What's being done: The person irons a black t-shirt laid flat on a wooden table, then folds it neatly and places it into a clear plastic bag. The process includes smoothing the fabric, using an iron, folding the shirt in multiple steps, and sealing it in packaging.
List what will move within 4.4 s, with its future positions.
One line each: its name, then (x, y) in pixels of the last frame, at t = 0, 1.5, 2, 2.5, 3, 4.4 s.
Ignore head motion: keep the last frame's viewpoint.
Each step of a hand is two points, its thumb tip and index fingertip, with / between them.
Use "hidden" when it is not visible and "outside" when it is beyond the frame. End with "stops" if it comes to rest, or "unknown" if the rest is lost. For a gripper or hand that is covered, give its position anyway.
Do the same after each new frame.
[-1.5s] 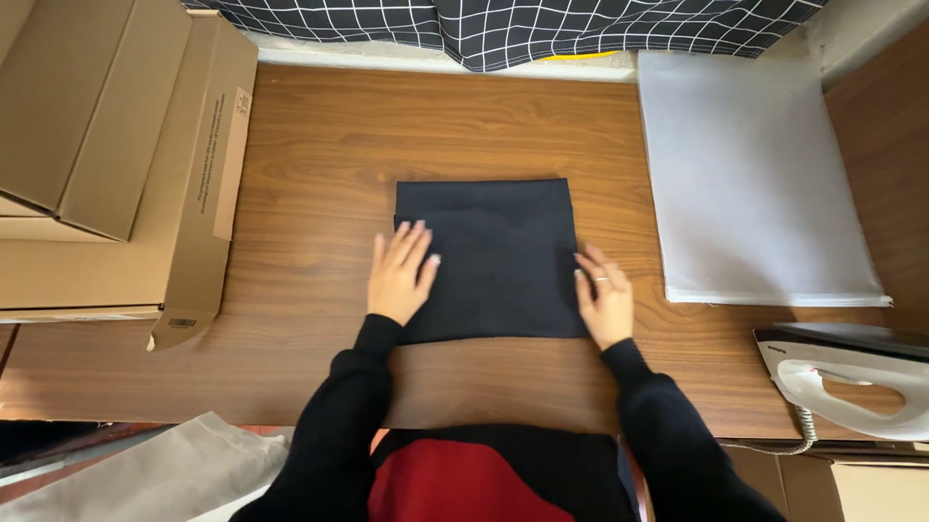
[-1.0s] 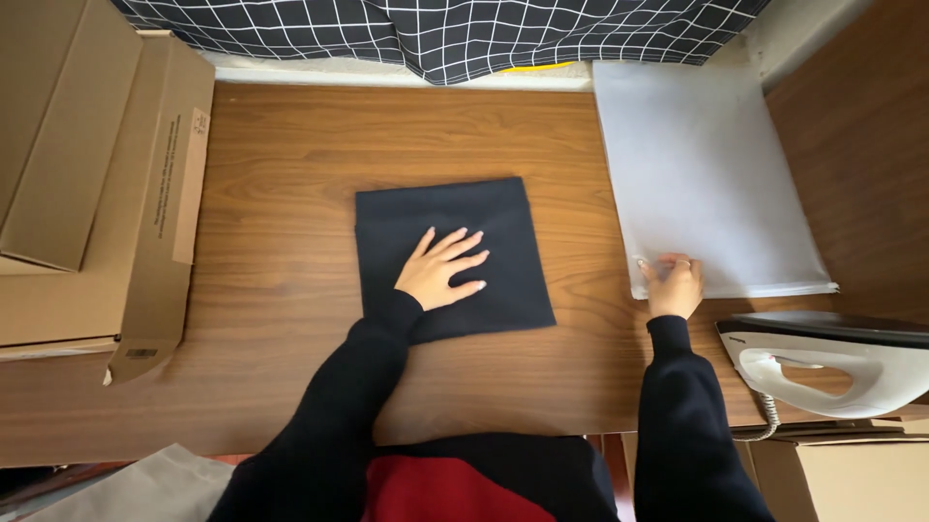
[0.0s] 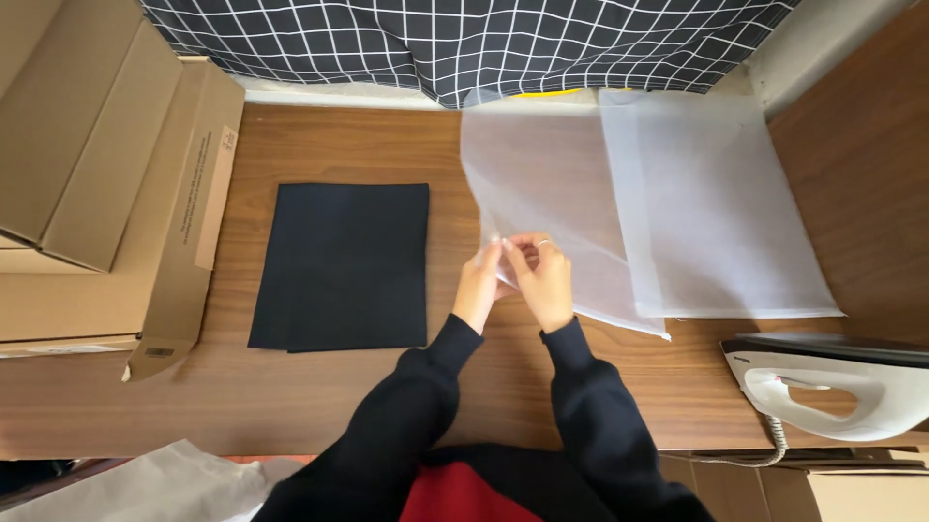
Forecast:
clear plastic zip bag: (559, 210) (482, 186) (482, 183) (478, 181) (526, 189) (553, 197)
left hand: (502, 242)/(510, 243) (458, 240)/(417, 247) (525, 271)/(517, 249) (509, 255)/(513, 259) (383, 231)/(391, 238) (473, 265)/(478, 235)
right hand: (506, 245)/(511, 244) (533, 257)/(522, 264) (521, 261)/(513, 274) (525, 257)/(520, 267) (654, 247)/(639, 263) (628, 246)/(642, 216)

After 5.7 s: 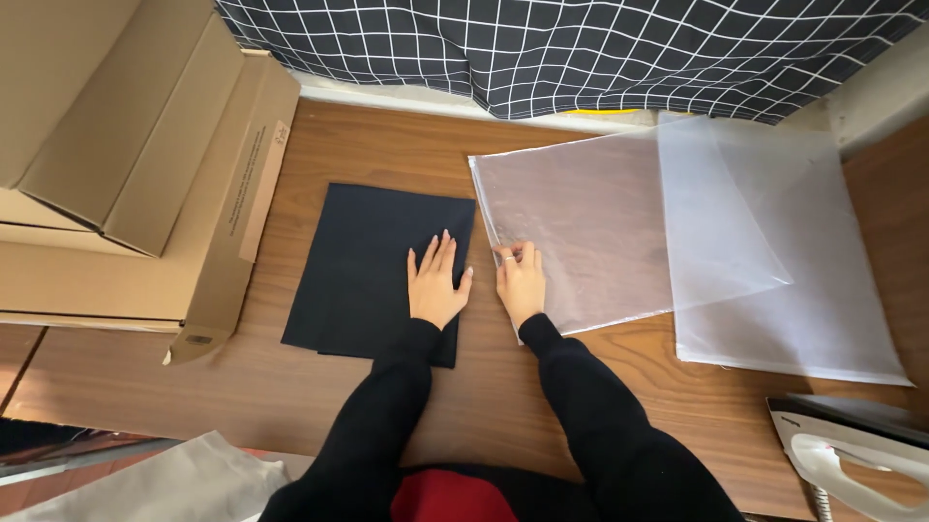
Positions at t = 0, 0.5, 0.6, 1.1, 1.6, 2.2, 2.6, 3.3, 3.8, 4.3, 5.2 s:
folded black t-shirt: (385, 271) (406, 277) (412, 271) (418, 240) (420, 240) (423, 241) (428, 241) (430, 244) (460, 247) (466, 247) (554, 321)
clear plastic zip bag: (610, 229) (602, 231) (600, 230) (603, 223) (607, 220) (605, 218) (610, 221) (610, 225) (609, 215) (608, 209) (656, 228)
left hand: (471, 270)/(455, 242) (483, 277)/(483, 259) (485, 266)/(489, 249) (465, 220)/(462, 213) (460, 304)/(449, 319) (479, 288)/(471, 295) (496, 286)/(487, 293) (447, 295)/(454, 295) (518, 285)/(516, 287) (468, 263)/(465, 260) (509, 221)/(501, 218)
right hand: (506, 267)/(497, 253) (506, 265)/(493, 259) (504, 265)/(495, 259) (508, 307)/(515, 283) (512, 316)/(517, 302) (510, 318)/(516, 309) (512, 314)/(513, 306) (516, 310)/(530, 325) (515, 303)/(520, 311) (509, 293)/(518, 284) (641, 346)/(641, 348)

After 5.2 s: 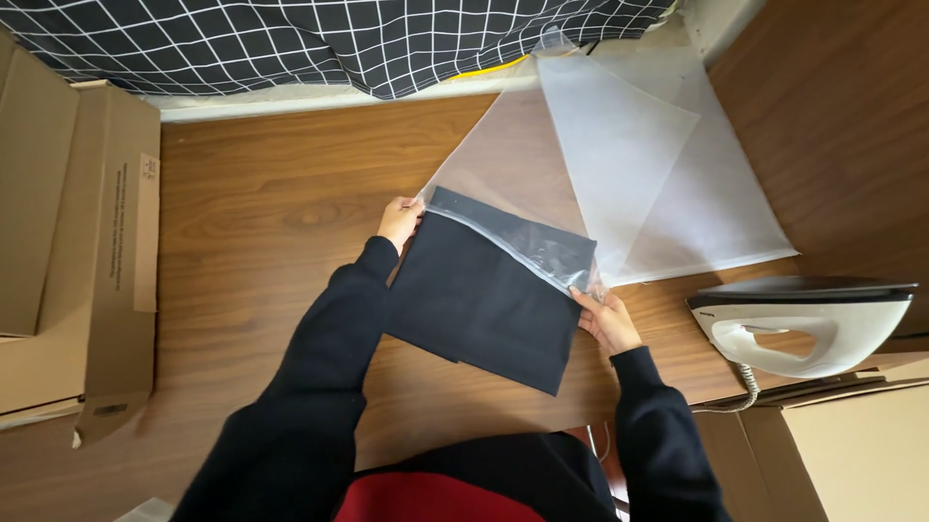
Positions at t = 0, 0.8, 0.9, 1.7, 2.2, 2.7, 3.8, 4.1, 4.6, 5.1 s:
folded black t-shirt: (491, 287) (445, 358) (445, 359) (452, 365) (450, 367) (439, 306) (439, 301) (437, 298) (423, 242) (416, 212)
clear plastic zip bag: (559, 174) (404, 201) (404, 200) (414, 234) (420, 246) (413, 208) stops
left hand: (424, 203)/(418, 202) (323, 337)/(324, 338) (322, 339)/(321, 342) (342, 388)/(342, 391) (341, 406)/(340, 410) (348, 341)/(348, 341) (362, 332)/(383, 336) (363, 327)/(385, 330) (366, 336)/(390, 329) (400, 335)/(404, 338)
right hand: (569, 288)/(572, 289) (517, 294)/(513, 300) (522, 289)/(516, 297) (548, 322)/(545, 335) (560, 355)/(556, 354) (543, 312)/(538, 307) (465, 349)/(474, 317) (455, 334)/(457, 318) (438, 270)/(437, 263) (471, 304)/(466, 285)

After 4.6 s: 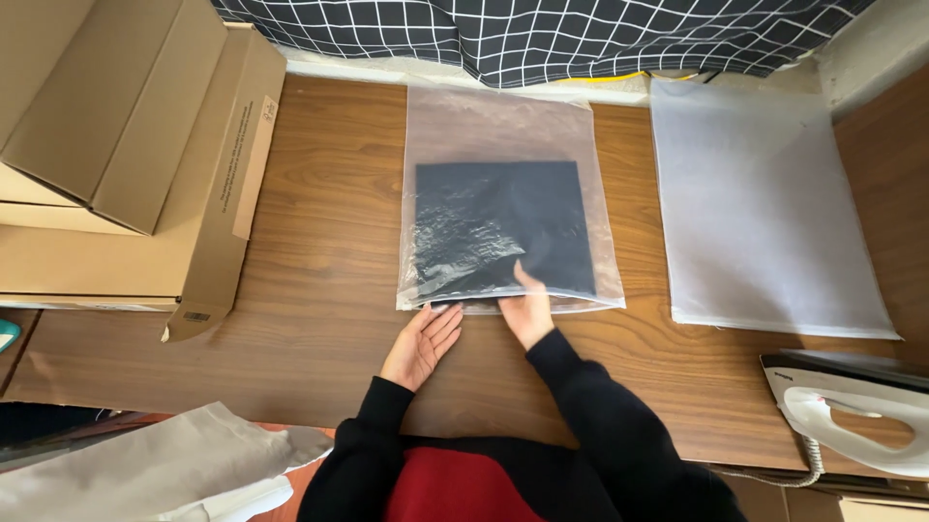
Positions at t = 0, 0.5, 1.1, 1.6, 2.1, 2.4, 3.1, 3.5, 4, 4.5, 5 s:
folded black t-shirt: (502, 229) (502, 199) (498, 200) (429, 222) (435, 197) (436, 163) (435, 144) (437, 144) (429, 151) (432, 161) (434, 165)
clear plastic zip bag: (505, 196) (504, 197) (498, 199) (430, 212) (433, 209) (437, 205) (439, 197) (444, 197) (438, 202) (446, 204) (452, 209)
left hand: (431, 305)/(451, 304) (463, 312)/(465, 315) (456, 279)/(454, 269) (408, 287)/(371, 269) (475, 257)/(473, 227) (471, 217)/(469, 195) (474, 222)/(466, 203) (384, 310)/(388, 309) (349, 306)/(362, 319) (366, 315)/(365, 341) (352, 314)/(347, 340)
right hand: (512, 259)/(510, 253) (535, 300)/(533, 281) (574, 261)/(595, 267) (515, 269)/(530, 267) (530, 265)/(533, 272) (529, 268)/(533, 272) (568, 256)/(537, 261) (499, 310)/(490, 281) (380, 316)/(370, 323) (388, 317)/(389, 340) (558, 302)/(572, 318)

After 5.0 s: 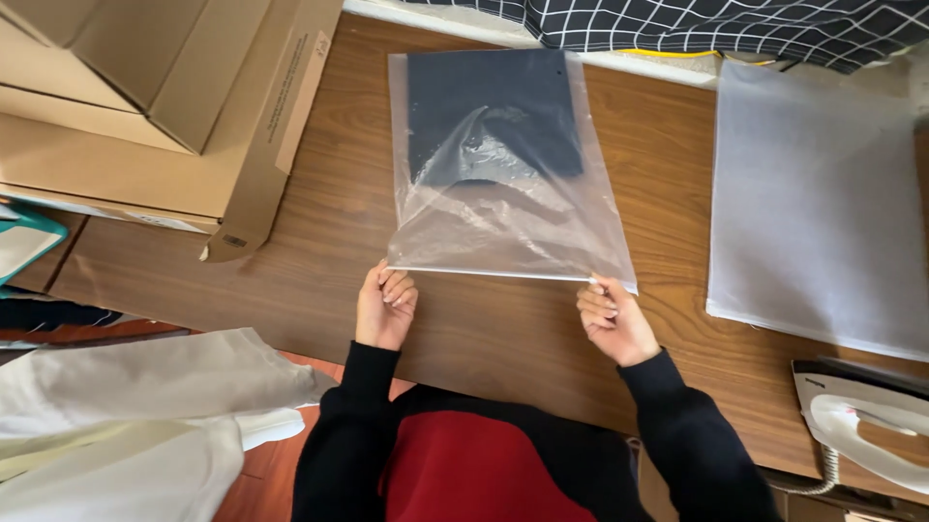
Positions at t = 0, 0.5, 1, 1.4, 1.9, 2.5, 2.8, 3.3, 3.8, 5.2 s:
folded black t-shirt: (492, 116) (469, 139) (473, 142) (472, 138) (482, 154) (485, 170) (485, 167) (482, 114) (478, 152) (477, 226)
clear plastic zip bag: (501, 167) (454, 199) (460, 202) (461, 197) (486, 217) (481, 234) (485, 232) (487, 105) (478, 166) (477, 229)
left hand: (387, 260)/(379, 284) (304, 271)/(296, 296) (304, 259)/(314, 274) (338, 259)/(335, 257) (399, 260)/(393, 258) (378, 254)/(377, 253) (371, 240)/(368, 240) (346, 60)/(351, 59) (349, 207)/(354, 204) (365, 248)/(368, 265)
right hand: (595, 275)/(606, 293) (751, 303)/(767, 321) (677, 276)/(660, 285) (542, 276)/(546, 270) (582, 291)/(585, 286) (580, 256)/(578, 261) (584, 251)/(586, 253) (654, 66)/(652, 76) (614, 215)/(610, 216) (592, 263)/(591, 271)

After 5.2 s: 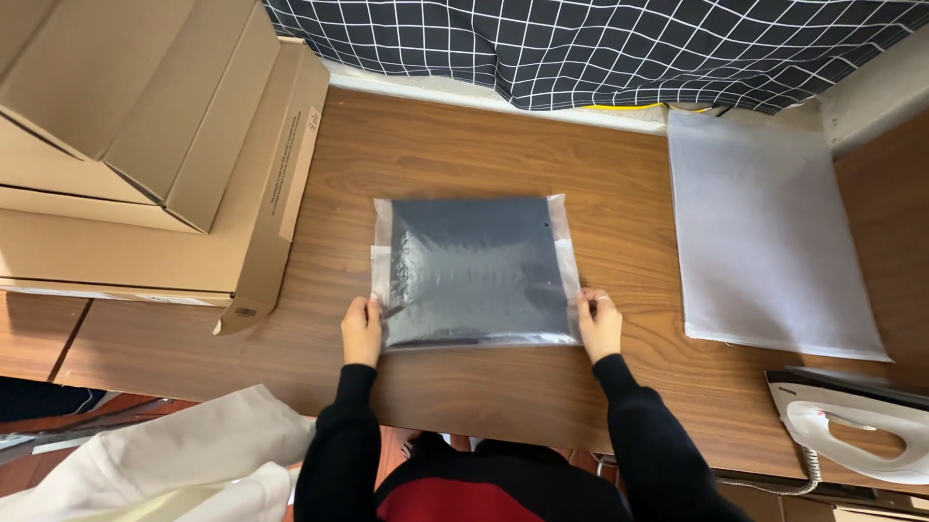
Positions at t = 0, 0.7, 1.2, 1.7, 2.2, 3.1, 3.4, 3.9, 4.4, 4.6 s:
folded black t-shirt: (475, 270) (478, 281) (476, 281) (478, 277) (478, 282) stops
clear plastic zip bag: (475, 273) (478, 283) (477, 282) (478, 278) (478, 283) stops
left hand: (371, 300)/(375, 315) (399, 288)/(385, 273) (473, 262)/(455, 231) (476, 257)/(456, 226) (478, 266)/(456, 233) (477, 237)/(478, 210) (461, 246)/(455, 220) (405, 248)/(395, 226) (482, 270)/(475, 244) (445, 275)/(436, 248)
right hand: (581, 294)/(581, 302) (566, 290)/(585, 275) (490, 270)/(506, 232) (488, 268)/(506, 229) (492, 274)/(507, 236) (481, 247)/(477, 221) (491, 252)/(493, 220) (545, 249)/(556, 226) (498, 285)/(496, 256) (532, 288)/(536, 259)

